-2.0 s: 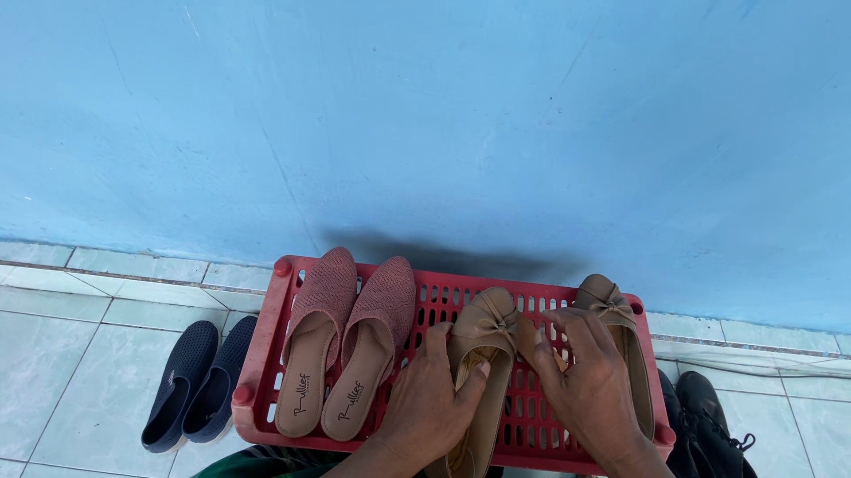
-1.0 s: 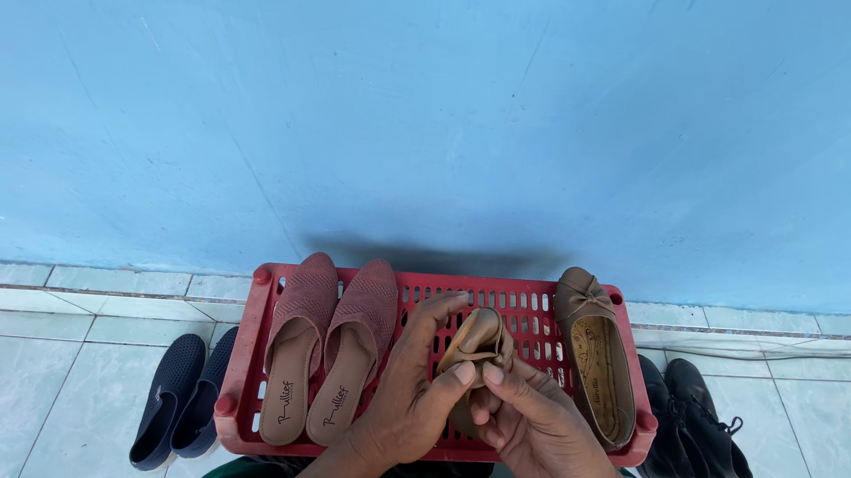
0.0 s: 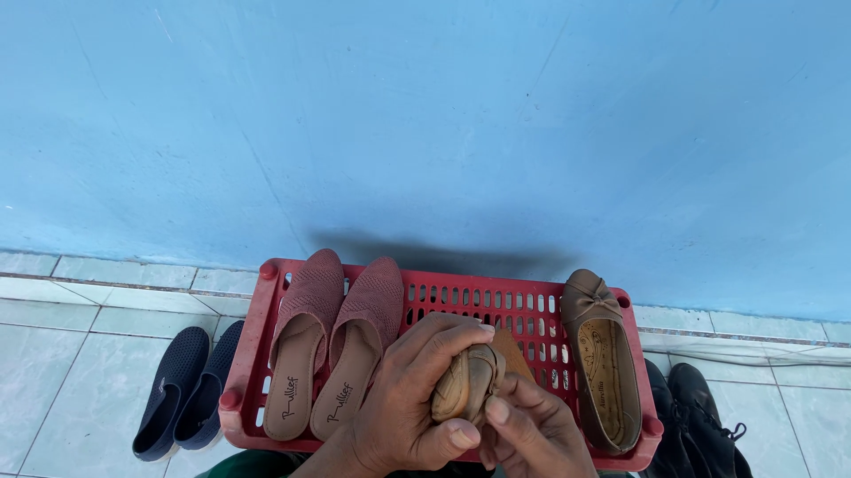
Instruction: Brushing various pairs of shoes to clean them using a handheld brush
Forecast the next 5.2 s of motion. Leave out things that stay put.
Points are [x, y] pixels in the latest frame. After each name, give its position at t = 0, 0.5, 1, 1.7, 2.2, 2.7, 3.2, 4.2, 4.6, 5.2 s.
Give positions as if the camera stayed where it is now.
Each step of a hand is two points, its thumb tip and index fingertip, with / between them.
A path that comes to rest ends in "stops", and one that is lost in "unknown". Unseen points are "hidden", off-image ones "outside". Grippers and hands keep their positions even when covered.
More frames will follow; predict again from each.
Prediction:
tan ballet flat with bow: [467, 385] [459, 378] [434, 372] [441, 396] [450, 399] [454, 404] [453, 401] [456, 395] [442, 381] [466, 365]
wooden shoe brush: [512, 355] [512, 355] [513, 366] [469, 355] [479, 348] [490, 348] [499, 350] [513, 339] [509, 394] [522, 360]
left hand: [470, 433]/[487, 333] [446, 398]/[476, 324] [396, 278]/[384, 334] [396, 278]/[451, 317] [418, 283]/[479, 324] [426, 289]/[491, 344] [424, 283]/[482, 337] [452, 293]/[485, 332] [398, 272]/[428, 295] [439, 331]/[460, 316]
right hand: [490, 402]/[467, 389] [507, 389]/[507, 400] [505, 389]/[530, 340] [489, 382]/[489, 333] [500, 381]/[500, 327] [508, 382]/[508, 328] [517, 376]/[519, 329] [532, 369]/[537, 317] [522, 401]/[511, 346] [554, 341]/[530, 328]

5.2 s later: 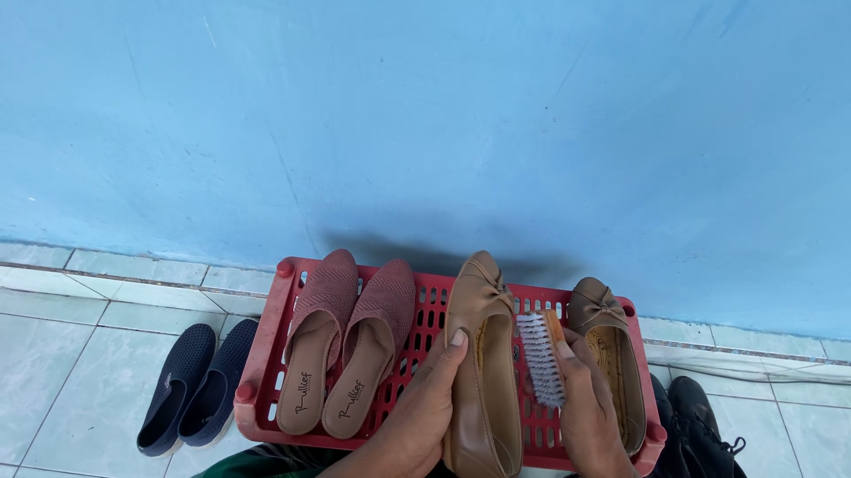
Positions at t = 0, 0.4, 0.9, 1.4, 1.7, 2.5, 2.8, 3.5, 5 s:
tan ballet flat with bow: [481, 365] [476, 354] [475, 387] [457, 443] [475, 450] [534, 410] [546, 382] [558, 363] [561, 343]
wooden shoe brush: [545, 356] [490, 404] outside outside outside outside outside [603, 450] [730, 440]
left hand: [457, 331]/[475, 318] [457, 340]/[476, 364] [454, 343]/[458, 329] [424, 418]/[437, 398] [425, 425]/[463, 420] [532, 402]/[516, 383] [559, 398]/[500, 351] [560, 454]/[547, 378] [459, 422]/[441, 410]
right hand: [567, 345]/[542, 332] [488, 431]/[496, 370] outside/[497, 457] outside outside outside/[578, 473] outside/[649, 468] [588, 471]/[605, 418] [712, 420]/[711, 412]

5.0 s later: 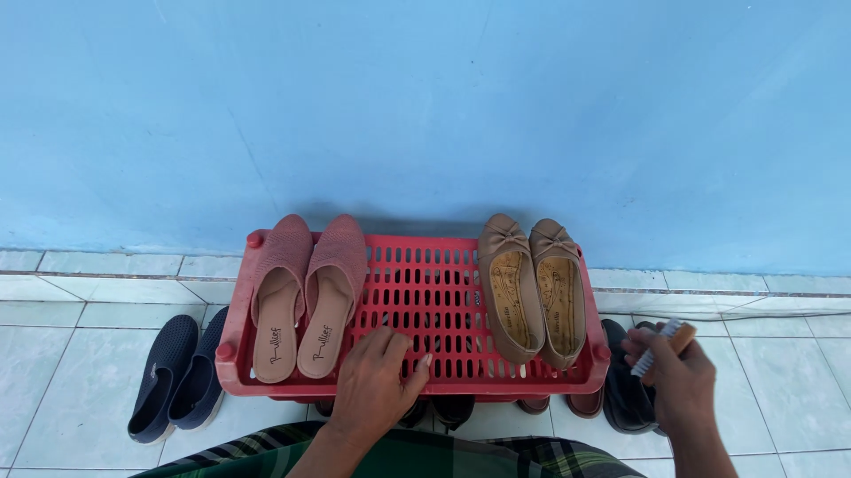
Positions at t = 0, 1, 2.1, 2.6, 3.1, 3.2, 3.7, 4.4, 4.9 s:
wooden shoe brush: [664, 349] [666, 403] [632, 444] [689, 418] [645, 399] [632, 393] [508, 340] [419, 389] [418, 373]
black lace-up ankle boot: [620, 381] [623, 362] [624, 395] [641, 408] [767, 362] [769, 332] [340, 299] [365, 290] [369, 283]
black lace-up ankle boot: [648, 332] [662, 363] [672, 426] hidden hidden hidden [468, 337] [444, 289] [449, 284]
left hand: [426, 357]/[409, 349] [426, 351]/[412, 343] [431, 354]/[414, 345] [431, 354]/[413, 345] [485, 386]/[470, 366] [549, 440]/[525, 390] [414, 395]/[353, 325] [391, 385]/[361, 320] [394, 389]/[369, 308]
right hand: [647, 334]/[648, 329] [655, 402]/[673, 409] [611, 447]/[637, 457] [663, 427]/[686, 446] [789, 417]/[811, 411] [796, 399]/[818, 387] [464, 351]/[508, 358] [415, 399]/[426, 351] [401, 391]/[423, 349]

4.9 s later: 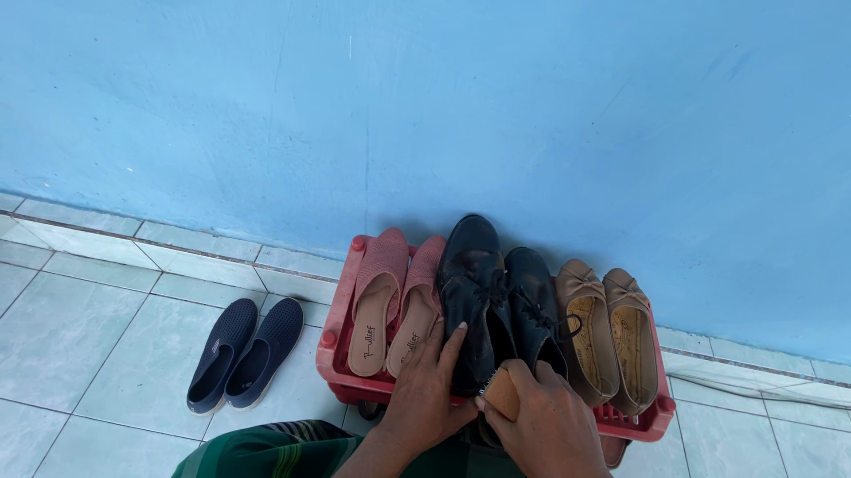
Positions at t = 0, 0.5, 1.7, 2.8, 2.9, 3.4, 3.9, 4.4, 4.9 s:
wooden shoe brush: [500, 393] [519, 387] [497, 380] [409, 384] [408, 380] [418, 365] [407, 376] stops
black lace-up ankle boot: [535, 316] [533, 314] [524, 308] [528, 333] stops
pink knit mule: [376, 301] [376, 301] [376, 301] [362, 286] [362, 284] [359, 288] [366, 296] [367, 297] [359, 294]
pink knit mule: [418, 303] [418, 273] [408, 269] [411, 315] [406, 309] [412, 302] [408, 295] [421, 298] [404, 298]
left hand: [476, 405]/[462, 325] [424, 284]/[431, 301] [425, 290]/[420, 287] [343, 278]/[335, 275] [342, 277]/[335, 276] [338, 275]/[339, 261] [358, 287]/[349, 265] [349, 292]/[345, 278] [339, 289]/[338, 273]
right hand: [483, 407]/[506, 372] [497, 393]/[530, 378] [483, 388]/[513, 361] [381, 388]/[403, 353] [379, 386]/[403, 352] [387, 367]/[401, 338] [378, 378]/[406, 337] [395, 363]/[410, 350] [395, 361]/[413, 347]

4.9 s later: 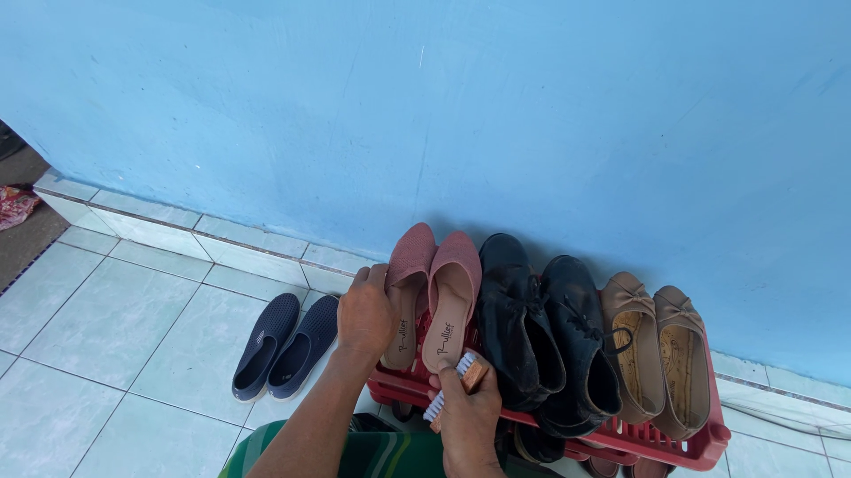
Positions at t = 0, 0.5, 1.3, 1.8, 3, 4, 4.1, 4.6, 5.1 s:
tan ballet flat with bow: [633, 348] [633, 348] [633, 348] [633, 348] [633, 348] [656, 325] [654, 328] [676, 368] [716, 368]
tan ballet flat with bow: [682, 362] [682, 362] [682, 362] [691, 355] [710, 345] [696, 340] [693, 343] [703, 386] [707, 380]
wooden shoe brush: [459, 381] [449, 392] [581, 407] [663, 416] [676, 427] [655, 409] [643, 401] [639, 435] [655, 444]
black lace-up ankle boot: [516, 324] [516, 324] [516, 324] [530, 322] [529, 308] stops
left hand: [389, 288]/[387, 274] [402, 290]/[387, 282] [434, 308]/[411, 274] [560, 430]/[531, 316] [561, 402]/[553, 378] [566, 403]/[555, 372] [566, 403]/[555, 372] [565, 402]/[554, 380] [565, 401]/[554, 380]
right hand: [443, 364]/[459, 351] [428, 383]/[449, 355] outside/[522, 470] [647, 424]/[669, 397] [634, 431]/[653, 393] [647, 424]/[654, 376] [634, 413]/[650, 376] [635, 446]/[655, 428] [644, 458]/[668, 413]

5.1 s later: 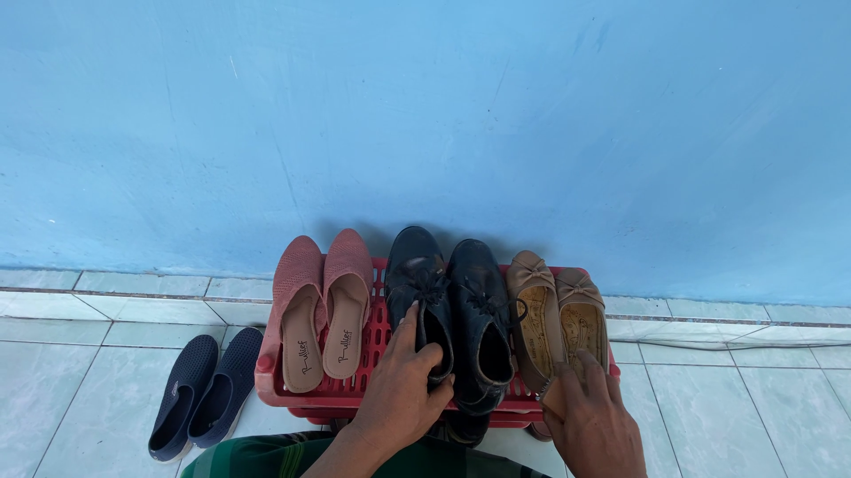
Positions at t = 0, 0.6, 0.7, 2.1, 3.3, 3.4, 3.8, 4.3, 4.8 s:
wooden shoe brush: [553, 397] [498, 397] [505, 394] [502, 245] [427, 257] [428, 258] [432, 259] [436, 262] [326, 255]
black lace-up ankle boot: [419, 300] [421, 301] [423, 301] [415, 282] [426, 328] stops
pink knit mule: [299, 312] [299, 312] [299, 312] [299, 312] [299, 312] [299, 312] [299, 312] [316, 310] [311, 317]
left hand: [457, 379]/[446, 362] [456, 382]/[447, 362] [457, 382]/[449, 363] [492, 357]/[465, 311] [391, 325]/[376, 299] [392, 327]/[379, 301] [352, 315]/[345, 305] [292, 310]/[287, 292] [376, 409]/[352, 359]
right hand: [546, 413]/[559, 366] [495, 409]/[498, 373] [499, 407]/[506, 370] [494, 260]/[495, 237] [427, 270]/[425, 245] [430, 271]/[427, 245] [434, 273]/[432, 246] [441, 277]/[434, 245] [334, 274]/[330, 251]

